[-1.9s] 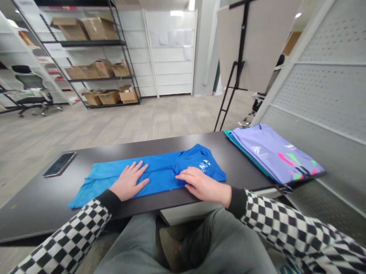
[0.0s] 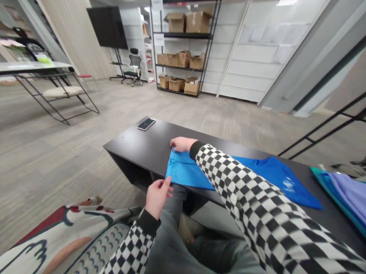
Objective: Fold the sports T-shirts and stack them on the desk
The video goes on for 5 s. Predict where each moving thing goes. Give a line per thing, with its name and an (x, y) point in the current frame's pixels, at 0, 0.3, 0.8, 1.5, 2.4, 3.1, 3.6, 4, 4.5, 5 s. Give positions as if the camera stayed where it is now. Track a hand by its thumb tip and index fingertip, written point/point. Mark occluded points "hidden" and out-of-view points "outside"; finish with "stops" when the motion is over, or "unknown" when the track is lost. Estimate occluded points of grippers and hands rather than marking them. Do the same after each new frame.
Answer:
blue gradient sports T-shirt: (243, 169) (197, 171) (190, 169) (236, 170) (243, 178) (245, 182) (245, 203) (247, 196) (278, 200) (295, 222)
left hand: (171, 177)/(170, 185) (169, 179)/(170, 183) (166, 173)/(165, 179) (288, 184)/(284, 190) (230, 171)/(223, 157) (235, 191)/(232, 170) (222, 211)/(228, 197) (281, 261)/(287, 232) (291, 264)/(297, 233) (281, 252)/(300, 262)
right hand: (175, 150)/(171, 148) (174, 151)/(172, 149) (172, 149)/(170, 147) (260, 144)/(254, 143) (265, 176)/(264, 165) (268, 179)/(269, 168) outside/(300, 233) (314, 253)/(296, 216) (335, 269)/(317, 238) outside

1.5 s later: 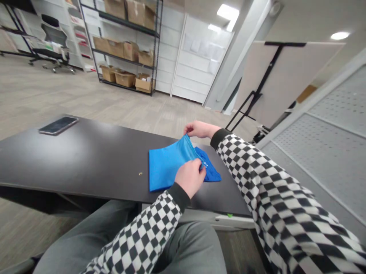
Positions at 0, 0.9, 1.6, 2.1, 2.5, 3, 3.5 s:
blue gradient sports T-shirt: (172, 164) (181, 168) (182, 172) (181, 192) (184, 184) (204, 180) (212, 194)
left hand: (203, 167)/(201, 172) (167, 165)/(163, 153) (170, 184)/(169, 164) (158, 208)/(164, 192) (200, 231)/(205, 205) (207, 230)/(211, 203) (198, 225)/(210, 225)
right hand: (188, 137)/(185, 136) (195, 163)/(196, 154) (197, 165)/(200, 156) (222, 236)/(213, 202) (223, 212)/(213, 189) (231, 218)/(223, 200) (256, 236)/(240, 224)

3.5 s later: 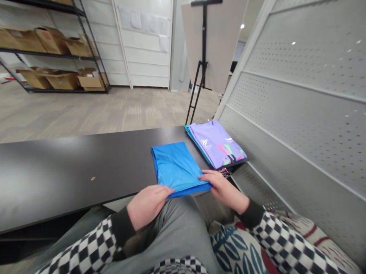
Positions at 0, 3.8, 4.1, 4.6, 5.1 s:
blue gradient sports T-shirt: (177, 168) outside stops
pile of teal and purple T-shirts: (193, 138) outside outside outside outside
smartphone: outside outside outside outside (6, 144)
left hand: (162, 199)/(175, 194) outside outside outside (18, 134)/outside
right hand: (211, 185)/(199, 182) (46, 169)/(54, 165) (78, 163)/(79, 163) (70, 171)/(73, 171) (71, 172)/(73, 172)

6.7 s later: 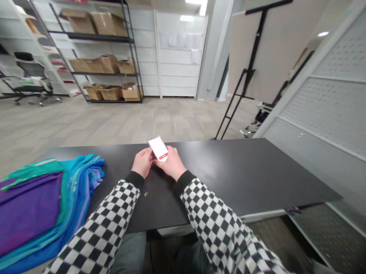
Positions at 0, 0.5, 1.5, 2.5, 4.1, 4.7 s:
smartphone: (158, 148) (165, 151) (148, 175) (124, 169) hidden (113, 149)
left hand: (155, 147)/(155, 148) (161, 150)/(162, 153) (130, 210)/(128, 207) (122, 189)/(115, 174) unknown
right hand: (154, 162)/(162, 153) (162, 163)/(172, 155) (144, 187)/(155, 181) (162, 164)/(160, 156) (160, 168)/(154, 161) (160, 167)/(154, 162)

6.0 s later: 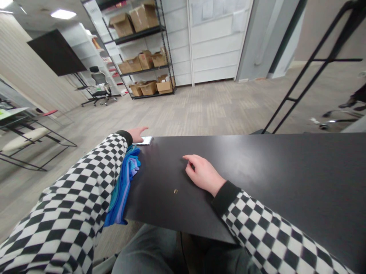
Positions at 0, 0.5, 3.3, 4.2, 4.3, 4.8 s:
blue gradient sports T-shirt: (116, 212) (116, 212) (116, 212) (143, 178) (141, 178) (156, 181)
lavender printed T-shirt: (132, 167) (132, 167) hidden (194, 181) (193, 179) (235, 156)
pile of teal and purple T-shirts: (121, 179) (99, 178) (92, 175) stops
left hand: (142, 141)/(147, 130) (113, 182)/(102, 173) unknown
right hand: (190, 165)/(182, 159) (190, 164)/(183, 159) (198, 155)/(194, 153) (222, 183)/(222, 179) (224, 180)/(222, 177) (303, 151)/(302, 150)

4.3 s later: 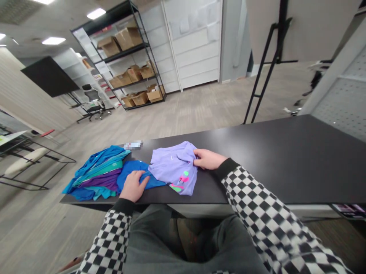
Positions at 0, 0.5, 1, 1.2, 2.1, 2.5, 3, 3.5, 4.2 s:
blue gradient sports T-shirt: (134, 172) (144, 171) (132, 174) (129, 173) (128, 177) stops
lavender printed T-shirt: (173, 166) (206, 146) (234, 149) (230, 151) (214, 175) (192, 176) (198, 174) (189, 171) (205, 169)
left hand: (148, 175)/(147, 172) (160, 174)/(160, 165) (154, 172)/(155, 165) (148, 171)/(142, 172) (203, 175)/(206, 172) (157, 179)/(159, 167) (176, 187)/(176, 177) (153, 171)/(148, 166) (196, 166)/(188, 155)
right hand: (194, 163)/(193, 161) (242, 133)/(242, 132) (288, 126)/(282, 130) (270, 136)/(273, 135) (216, 205)/(207, 205) (232, 175)/(229, 171) (232, 169)/(229, 161) (231, 170)/(227, 160) (247, 185)/(247, 177)

